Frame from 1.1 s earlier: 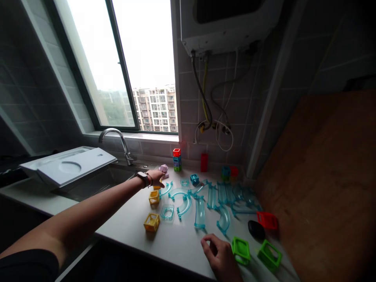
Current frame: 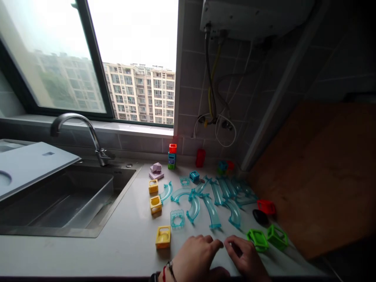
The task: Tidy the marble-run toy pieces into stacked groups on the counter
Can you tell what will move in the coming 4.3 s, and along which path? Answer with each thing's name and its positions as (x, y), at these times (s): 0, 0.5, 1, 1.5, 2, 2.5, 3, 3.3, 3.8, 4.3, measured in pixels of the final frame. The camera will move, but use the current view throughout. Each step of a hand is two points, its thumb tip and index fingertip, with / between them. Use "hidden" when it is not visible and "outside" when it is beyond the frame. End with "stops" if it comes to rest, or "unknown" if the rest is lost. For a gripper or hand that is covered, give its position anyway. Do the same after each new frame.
green cube block: (257, 240) (257, 240) (257, 240) (257, 240) (259, 242) (261, 246) (240, 255) (237, 255) (236, 255) (233, 248)
left hand: (232, 281)/(224, 252) (220, 274)/(218, 249) (219, 276)/(216, 250) (220, 281)/(216, 251) outside/(220, 256) outside/(223, 253) (241, 263)/(235, 243) (234, 255)/(235, 240) (234, 252)/(236, 240) (234, 263)/(233, 242)
right hand: (226, 244)/(225, 250) (269, 231)/(265, 233) (287, 242)/(282, 229) (271, 252)/(261, 233) (265, 248)/(252, 230) (263, 255)/(255, 235) (250, 268)/(238, 245) (245, 277)/(236, 244) (254, 263)/(243, 251) (259, 255)/(253, 240)

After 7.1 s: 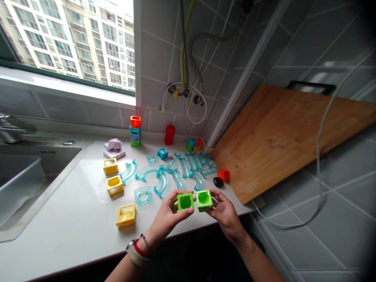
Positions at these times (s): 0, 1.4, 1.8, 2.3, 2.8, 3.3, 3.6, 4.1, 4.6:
green cube block: (186, 203) (181, 219) (180, 218) (180, 217) (183, 212) (184, 215) (186, 217) (188, 231) (187, 240)
green cube block: (204, 201) (199, 205) (195, 211) (194, 212) (198, 211) (199, 214) (201, 216) (201, 226) (198, 224)
left hand: (194, 210)/(190, 197) (172, 189)/(190, 211) (174, 192)/(191, 211) (177, 192)/(192, 205) (192, 208)/(189, 199) (193, 212)/(189, 201) (195, 214)/(191, 202) (197, 236)/(201, 211) (197, 240)/(203, 222)
right hand: (206, 209)/(208, 192) (205, 214)/(202, 194) (201, 220)/(198, 199) (201, 220)/(198, 200) (203, 225)/(203, 200) (203, 225)/(202, 202) (205, 225)/(204, 203) (207, 230)/(201, 212) (204, 227)/(199, 205)

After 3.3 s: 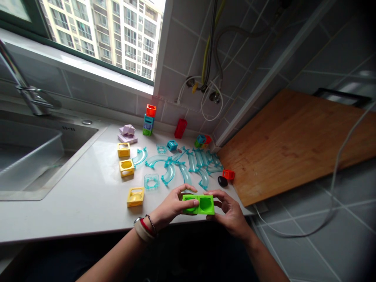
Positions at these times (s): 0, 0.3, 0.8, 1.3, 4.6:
green cube block: (190, 204) (192, 207) (193, 219) (193, 227) hidden
green cube block: (206, 205) (208, 207) (207, 216) (206, 213) hidden
left hand: (200, 202)/(196, 193) (201, 205)/(198, 194) (202, 224)/(206, 204) (202, 228)/(208, 213) unknown
right hand: (208, 216)/(209, 196) (210, 217)/(210, 197) (212, 222)/(207, 205) (209, 218)/(205, 198) (183, 141)/(185, 141)

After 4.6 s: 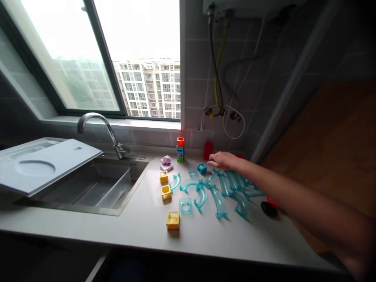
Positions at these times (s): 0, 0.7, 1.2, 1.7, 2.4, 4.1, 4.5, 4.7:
green cube block: hidden hidden (119, 260) (147, 207) (151, 212) (179, 236) (225, 242) (207, 225)
green cube block: hidden hidden (113, 242) (146, 201) (147, 205) (171, 216) (241, 249) (221, 229)
yellow cube block: (164, 177) (162, 178) (166, 172) (225, 237) (229, 238) (204, 229) stops
right hand: (209, 164)/(212, 163) (160, 179)/(160, 175) (173, 173)/(173, 172) (234, 233)/(234, 236) (238, 237)/(237, 238) (264, 259)/(258, 254) (243, 168)/(241, 165) unknown

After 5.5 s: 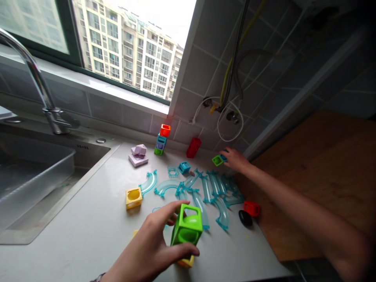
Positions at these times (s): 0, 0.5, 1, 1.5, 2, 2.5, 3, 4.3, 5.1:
green cube block: (182, 237) (183, 239) (182, 248) (180, 258) (181, 261) hidden hidden hidden hidden
green cube block: (190, 222) (188, 209) (183, 215) (189, 226) (184, 227) (181, 221) (161, 193) (161, 190) (171, 199)
blue, red and yellow cube cluster: (225, 157) (211, 188) (209, 206) (218, 219) (213, 219) (221, 209) (213, 155) (205, 158) (206, 158)
green cube block: (217, 161) (210, 215) (204, 230) (210, 252) (202, 242) (198, 231) (162, 216) (160, 211) (186, 199)
left hand: (197, 248)/(188, 202) (192, 220)/(181, 188) (198, 230)/(185, 194) (190, 228)/(189, 199) (199, 243)/(190, 199) (194, 237)/(183, 194) (154, 195)/(152, 178) (152, 191)/(153, 177) (184, 213)/(169, 184)
right hand: (226, 162)/(220, 155) (228, 207)/(204, 201) (217, 216)/(194, 205) (216, 238)/(191, 198) (206, 241)/(185, 197) (213, 205)/(199, 184) (208, 151)/(209, 148) (207, 152)/(208, 148) (187, 207)/(192, 183)

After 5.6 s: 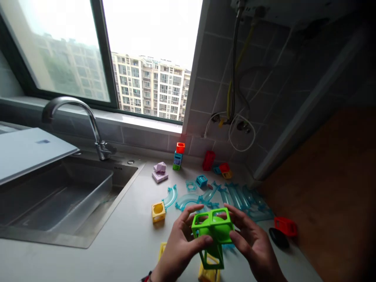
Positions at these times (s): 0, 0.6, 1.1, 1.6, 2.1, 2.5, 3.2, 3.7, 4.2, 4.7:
green cube block: (203, 226) (228, 247) (228, 252) (230, 255) (220, 248) (210, 249) outside (183, 253) (165, 224) (180, 225)
green cube block: (221, 225) (247, 248) (247, 251) (250, 253) (231, 230) (215, 223) (246, 276) (192, 224) (170, 203) (186, 206)
multicolour cube tower with orange top: (179, 157) (179, 157) (179, 157) (179, 157) (179, 157) (179, 157) (179, 157) (179, 157) (183, 157) (218, 174)
left hand: (213, 240)/(205, 208) (245, 258)/(231, 236) (243, 256)/(233, 240) (246, 258)/(236, 240) (233, 239)/(218, 216) (216, 234)/(208, 214) (235, 281)/(239, 257) (179, 230)/(188, 211) (161, 205)/(168, 196) (182, 212)/(180, 201)
right hand: (230, 232)/(225, 207) (256, 257)/(244, 229) (255, 260)/(243, 231) (255, 261)/(243, 232) (284, 268)/(265, 239) (256, 275)/(245, 261) (214, 213)/(211, 209) (180, 162)/(182, 160) (176, 158)/(178, 158) (216, 182)/(213, 173)

